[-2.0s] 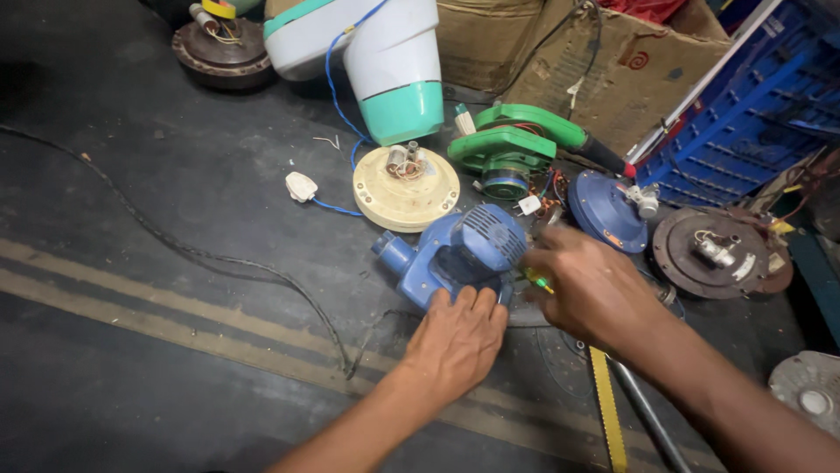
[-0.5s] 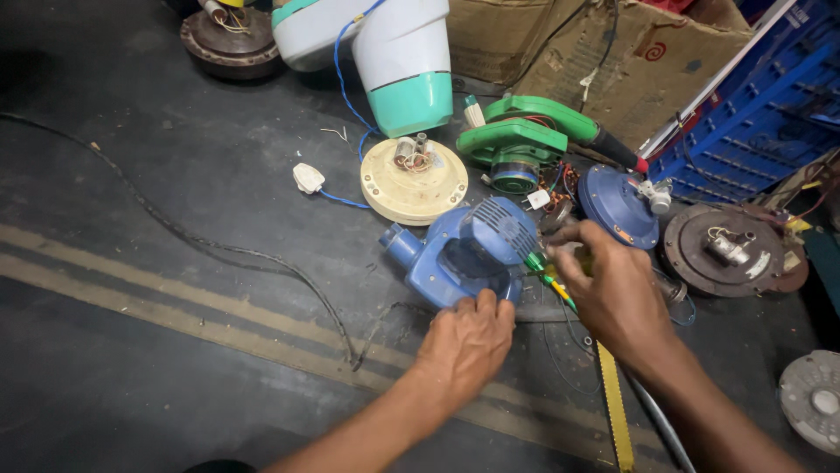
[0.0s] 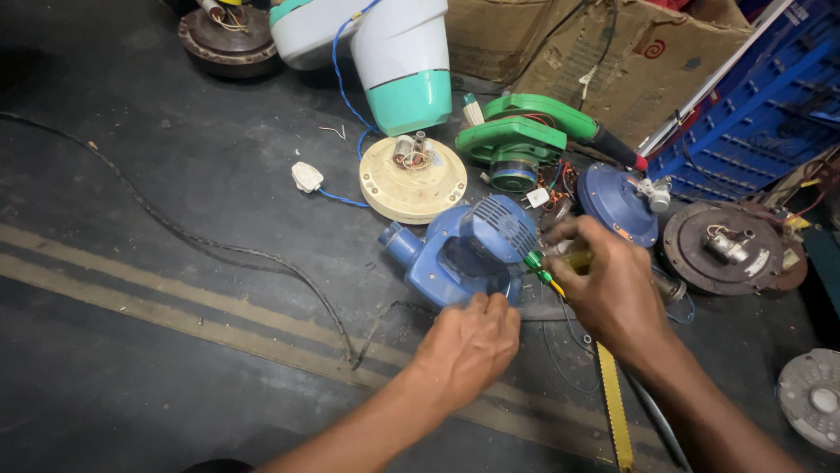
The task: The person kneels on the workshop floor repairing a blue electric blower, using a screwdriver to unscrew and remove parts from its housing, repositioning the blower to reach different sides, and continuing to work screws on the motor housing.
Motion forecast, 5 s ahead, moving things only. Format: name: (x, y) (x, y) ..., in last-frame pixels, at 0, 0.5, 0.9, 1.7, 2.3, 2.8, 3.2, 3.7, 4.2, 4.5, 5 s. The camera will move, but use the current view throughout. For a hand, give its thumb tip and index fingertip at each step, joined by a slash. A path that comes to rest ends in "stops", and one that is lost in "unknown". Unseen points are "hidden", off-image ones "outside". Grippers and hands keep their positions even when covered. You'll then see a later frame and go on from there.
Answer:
left hand: (495, 335)/(493, 329) (499, 339)/(499, 327) (499, 336)/(494, 328) (500, 342)/(495, 331) (493, 329)/(493, 323) (497, 335)/(494, 323) (494, 328)/(495, 320) (502, 324)/(493, 316) (508, 321)/(499, 308) (509, 297)/(498, 297) (505, 292)/(499, 288)

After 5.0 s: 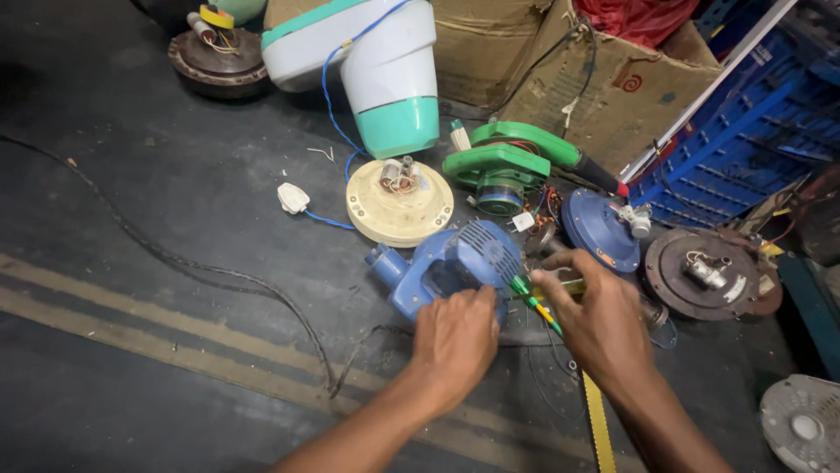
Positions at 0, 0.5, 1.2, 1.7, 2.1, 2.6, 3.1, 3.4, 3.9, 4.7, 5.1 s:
blue electric blower: (449, 273) (446, 274) (447, 274) (452, 280) (459, 283) (464, 284) (468, 284) (470, 284) stops
yellow-handled screwdriver: (554, 288) (547, 291) (551, 294) (547, 306) (550, 317) (484, 295) (481, 289) (478, 288) (467, 294) (463, 290) (473, 279)
left hand: (492, 315)/(486, 311) (491, 317)/(481, 320) (491, 318)/(479, 321) (460, 327)/(451, 326) (408, 275)/(413, 265) (410, 274)/(413, 291) (420, 275)/(420, 292) (421, 275)/(422, 291) (420, 273)/(422, 292) (429, 274)/(424, 291) (443, 275)/(439, 293)
right hand: (540, 286)/(553, 275) (536, 294)/(544, 269) (537, 295)/(543, 272) (526, 311)/(535, 283) (532, 320)/(542, 292) (473, 304)/(476, 287) (472, 294)/(478, 276) (463, 291)/(469, 273) (473, 299)/(466, 287) (477, 290)/(478, 295) (478, 287)/(457, 266)

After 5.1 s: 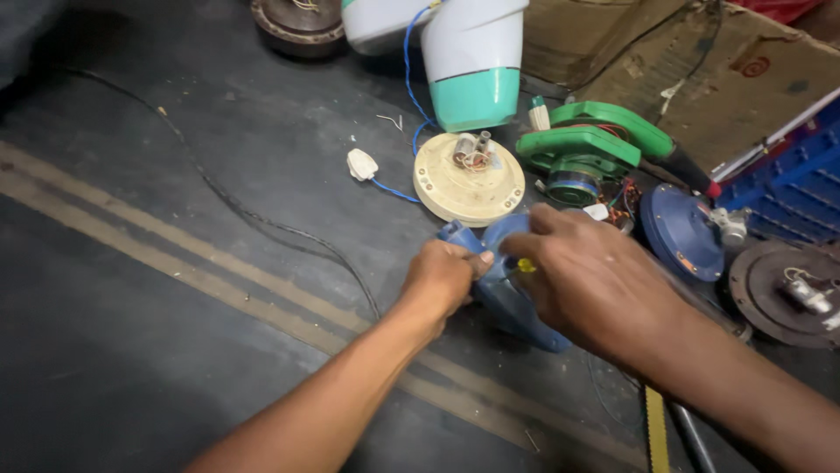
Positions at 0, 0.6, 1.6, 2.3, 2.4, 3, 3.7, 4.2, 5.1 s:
yellow-handled screwdriver: (525, 265) (550, 264) (552, 271) (548, 270) (545, 271) (523, 281) (533, 277) (644, 294) (638, 302)
left hand: (491, 258)/(484, 275) (486, 255)/(480, 270) (485, 256)/(482, 270) (489, 281)/(498, 262) (491, 286)/(498, 269) (484, 288)/(479, 279) (483, 289)/(480, 277) (471, 288)/(472, 273) (524, 338)/(529, 317)
right hand: (530, 275)/(510, 251) (512, 265)/(537, 235) (518, 281)/(542, 249) (540, 272)/(551, 259) (520, 274)/(535, 260) (539, 275)/(546, 262) (511, 269)/(530, 254) (629, 295)/(640, 271) (616, 299)/(632, 283)

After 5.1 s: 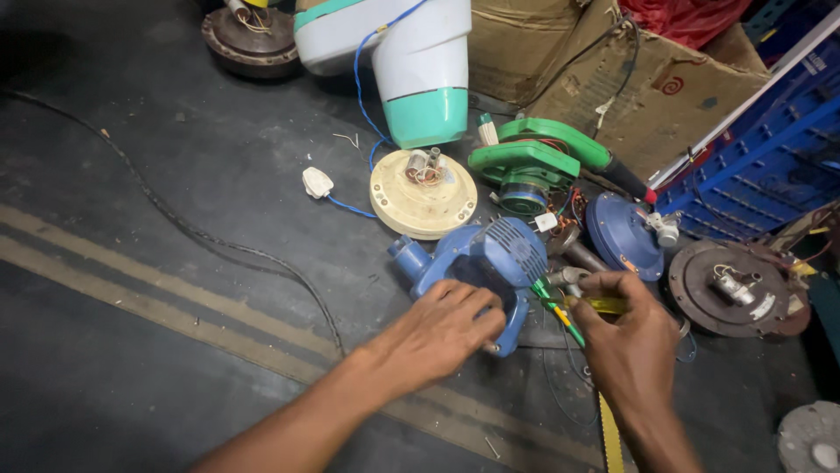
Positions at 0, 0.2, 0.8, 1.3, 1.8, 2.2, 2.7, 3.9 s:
blue electric blower: (472, 277) (471, 277) (469, 278) (471, 279) (475, 294) (481, 296) (483, 297) (517, 293)
yellow-handled screwdriver: (596, 304) (592, 302) (570, 293) (568, 297) (517, 248) (507, 241) (493, 240) (630, 276)
small metal screw: hidden (468, 394) (461, 424) stops
left hand: (491, 346)/(495, 325) (481, 351)/(492, 324) (472, 362)/(481, 329) (466, 343)/(479, 325) (453, 289)/(429, 276) (460, 291)/(442, 277) (462, 289)/(445, 278) (511, 321)/(490, 274)
right hand: (576, 303)/(589, 286) (572, 301)/(585, 285) (552, 295)/(563, 280) (556, 301)/(558, 279) (508, 254)/(511, 242) (495, 244)/(502, 234) (480, 242)/(489, 227) (621, 282)/(621, 265)

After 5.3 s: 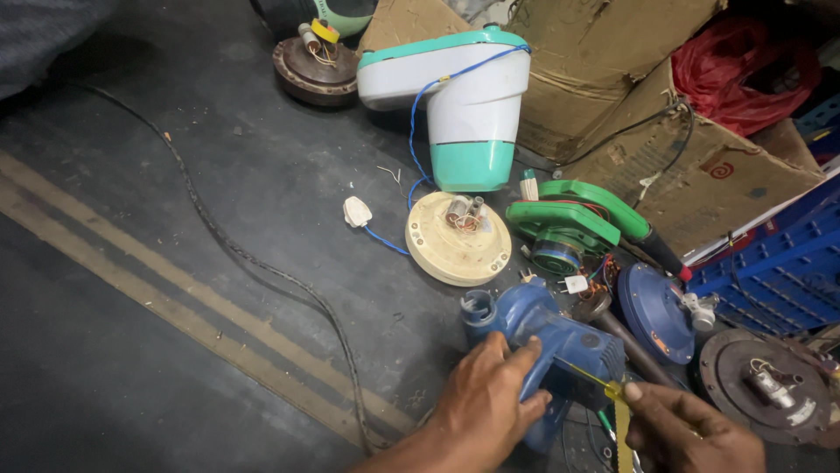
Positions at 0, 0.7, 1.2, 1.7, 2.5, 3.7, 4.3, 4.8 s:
blue electric blower: (545, 352) (534, 350) (531, 350) (522, 347) (511, 344) (508, 341) stops
yellow-handled screwdriver: (617, 392) (600, 375) (596, 373) (580, 357) (564, 334) (558, 325) (538, 315) (543, 312)
left hand: (543, 402)/(531, 341) (534, 388)/(521, 332) (530, 385)/(519, 328) (517, 383)/(503, 322) (510, 377)/(476, 298) (503, 367)/(477, 304) (495, 364)/(479, 303) (492, 358)/(476, 297)
right hand: (631, 392)/(635, 401) (616, 376)/(616, 378) (600, 378)/(607, 368) (586, 365)/(585, 343) (579, 356)/(562, 320) (546, 327)/(545, 308) (547, 325)/(532, 319) (541, 327)/(518, 304)

